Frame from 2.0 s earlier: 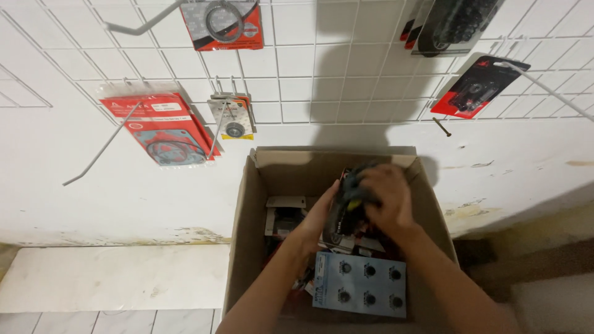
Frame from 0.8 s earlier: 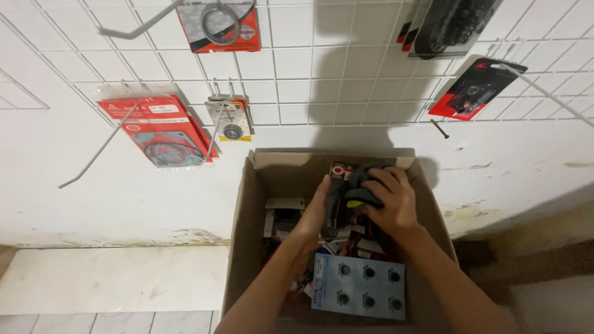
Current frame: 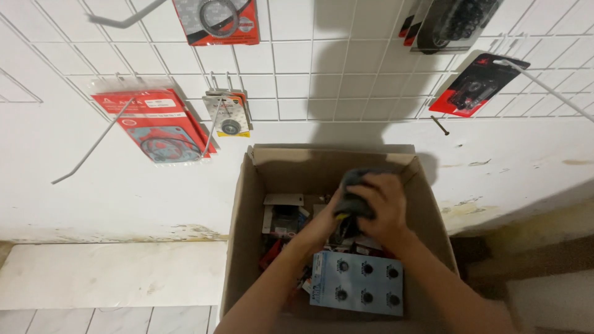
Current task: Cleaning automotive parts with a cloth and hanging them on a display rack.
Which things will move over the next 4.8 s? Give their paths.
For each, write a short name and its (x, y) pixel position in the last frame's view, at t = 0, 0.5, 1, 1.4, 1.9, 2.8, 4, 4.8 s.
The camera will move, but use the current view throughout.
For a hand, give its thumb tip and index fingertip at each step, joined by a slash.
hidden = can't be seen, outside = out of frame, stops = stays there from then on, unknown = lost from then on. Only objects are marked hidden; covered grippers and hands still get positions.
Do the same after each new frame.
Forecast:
carded blister pack with black chain: (346, 209) (338, 204) (343, 204) (338, 202) (341, 208) (326, 200) (312, 187) (323, 195)
grey and yellow cloth: (356, 197) (362, 188) (353, 194) (345, 198) (345, 203) (347, 195) (334, 199) (327, 209)
left hand: (343, 174)/(344, 188) (333, 168)/(344, 180) (329, 179)/(338, 190) (326, 172)/(333, 179) (332, 179)/(341, 184) (316, 163)/(316, 176) (276, 169)/(317, 163) (297, 175)/(335, 177)
right hand: (361, 195)/(357, 183) (357, 191)/(351, 176) (355, 200)/(345, 185) (351, 204)/(341, 187) (341, 209)/(334, 189) (347, 195)/(345, 176) (339, 205)/(337, 182) (327, 222)/(322, 202)

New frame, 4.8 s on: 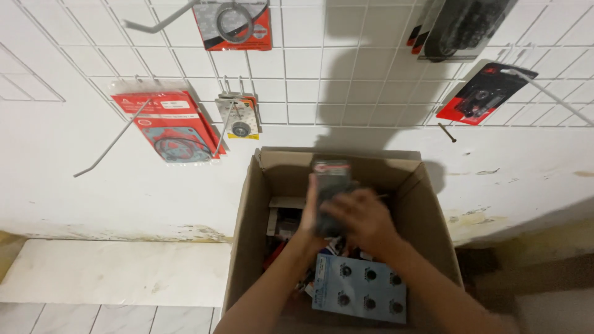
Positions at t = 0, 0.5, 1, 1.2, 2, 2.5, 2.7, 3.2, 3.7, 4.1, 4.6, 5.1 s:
carded blister pack with black chain: (330, 197) (345, 207) (347, 211) (337, 202) (346, 208) (345, 207) (340, 203) (348, 210) (342, 206) (345, 206) (348, 210) (353, 210)
grey and yellow cloth: (335, 210) (354, 192) (359, 190) (337, 230) (343, 217) (351, 201) (362, 194) (350, 203) (362, 187) (372, 183) (352, 206) (368, 186)
left hand: (306, 176)/(342, 180) (327, 177)/(349, 189) (338, 175)/(353, 193) (324, 173)/(352, 192) (335, 180)/(356, 199) (330, 174)/(341, 187) (327, 172)/(339, 186) (337, 177)/(352, 187) (334, 171)/(334, 181) (337, 172)/(339, 182) (339, 179)/(347, 188) (341, 182)/(350, 189)
right hand: (334, 222)/(330, 203) (342, 208)/(341, 183) (350, 200)/(350, 182) (336, 230)/(323, 226) (345, 222)/(334, 211) (342, 210)/(343, 192) (353, 198)/(354, 184) (343, 213)/(341, 194) (356, 191)/(357, 178) (360, 193)/(361, 176) (348, 221)/(344, 196) (360, 196)/(360, 176)

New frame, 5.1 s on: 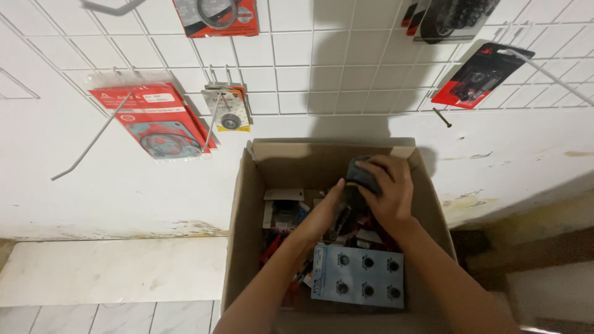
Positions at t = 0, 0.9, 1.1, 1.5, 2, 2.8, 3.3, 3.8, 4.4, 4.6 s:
carded blister pack with black chain: (349, 201) (338, 197) (339, 199) (333, 192) (309, 182) (299, 180) (338, 200) (335, 199) (336, 194) (332, 192)
grey and yellow cloth: (364, 176) (350, 192) (367, 179) (354, 190) (337, 200) (330, 205) (340, 188) (353, 184) (338, 193) (350, 180)
left hand: (336, 173)/(345, 180) (330, 165)/(327, 173) (331, 165)/(329, 175) (322, 161)/(323, 170) (279, 152)/(316, 149) (261, 162)/(291, 146) (309, 167)/(343, 165) (314, 156)/(339, 161) (312, 164)/(337, 167) (311, 160)/(323, 168)
right hand: (355, 187)/(355, 167) (349, 196)/(346, 178) (359, 189)/(361, 167) (355, 194)/(356, 173) (337, 203)/(338, 185) (334, 205)/(317, 195) (346, 192)/(330, 179) (364, 188)/(344, 172) (346, 194)/(329, 187) (357, 183)/(340, 174)

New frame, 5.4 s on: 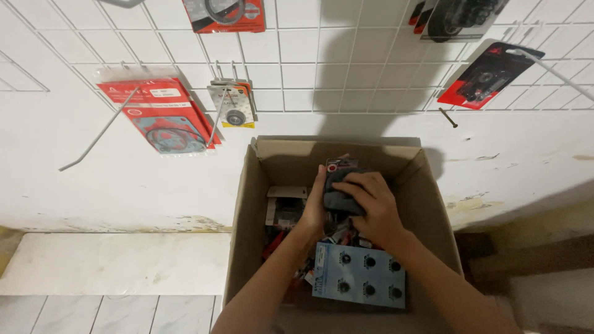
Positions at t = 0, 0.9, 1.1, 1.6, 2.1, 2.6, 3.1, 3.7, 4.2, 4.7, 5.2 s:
carded blister pack with black chain: (340, 196) (343, 200) (333, 194) (327, 186) (337, 176) (342, 189) (346, 189) (344, 183) (348, 194) (335, 184) (331, 186)
grey and yellow cloth: (343, 192) (366, 173) (349, 183) (371, 184) (366, 180) (356, 187) (351, 197) (332, 223) (345, 206) (359, 186) (374, 176)
left hand: (319, 159)/(343, 164) (328, 162)/(334, 166) (326, 162)/(343, 158) (305, 159)/(315, 149) (328, 166)/(314, 159) (326, 175)/(336, 172) (337, 191)/(348, 177) (336, 190)/(343, 178) (355, 188)/(362, 180) (320, 176)/(330, 169) (308, 174)/(317, 164)
right hand: (359, 197)/(336, 179) (372, 182)/(359, 163) (363, 191)/(348, 173) (368, 172)/(373, 163) (339, 200)/(355, 179) (352, 204)/(347, 171) (352, 201)/(348, 176) (334, 214)/(323, 202) (341, 205)/(342, 187) (354, 197)/(351, 170) (365, 195)/(365, 163)

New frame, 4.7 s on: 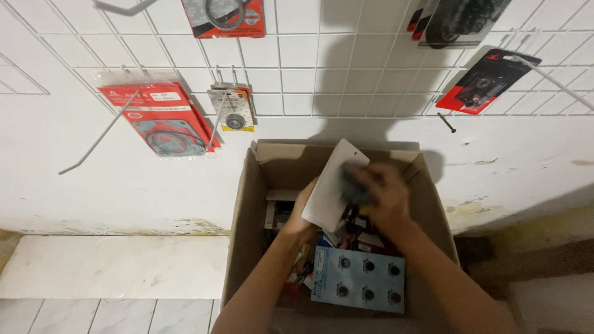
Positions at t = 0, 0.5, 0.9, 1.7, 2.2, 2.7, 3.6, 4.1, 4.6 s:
carded blister pack with black chain: (334, 186) (329, 188) (326, 187) (298, 173) (302, 175) (342, 187) (344, 196) (332, 189) (322, 178)
grey and yellow cloth: (357, 187) (372, 178) (370, 181) (358, 194) (335, 218) (337, 219) (361, 191) (374, 181) (333, 226)
left hand: (319, 178)/(329, 171) (307, 175)/(316, 165) (300, 174)/(307, 162) (286, 181)/(289, 165) (288, 180)/(290, 163) (336, 179)/(344, 168) (342, 189)/(352, 176) (320, 184)/(331, 168) (304, 179)/(309, 162)
right hand: (352, 199)/(350, 172) (364, 197)/(364, 165) (362, 194)/(363, 169) (354, 194)/(350, 175) (331, 218)/(328, 199) (335, 226)/(336, 199) (359, 198)/(363, 171) (367, 183)/(368, 164) (336, 220)/(327, 208)

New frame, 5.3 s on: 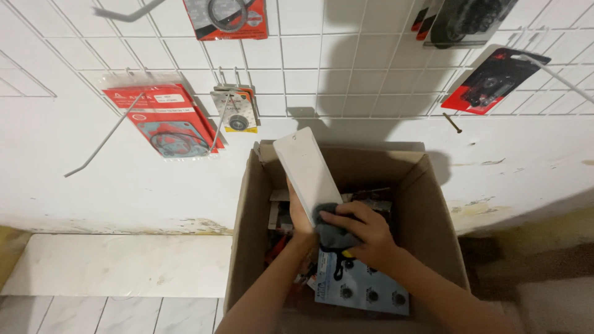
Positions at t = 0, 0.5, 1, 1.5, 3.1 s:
carded blister pack with black chain: (309, 176) (329, 184) (345, 202) (348, 208) hidden
grey and yellow cloth: (334, 229) (344, 213) (373, 188) (374, 192) (350, 208)
left hand: (294, 190)/(293, 170) (312, 182)/(323, 169) (344, 190)/(353, 177) (344, 194)/(352, 185) unknown
right hand: (333, 235)/(329, 209) (346, 218)/(339, 200) (360, 207)/(366, 181) (359, 205)/(366, 184) (353, 204)/(345, 194)

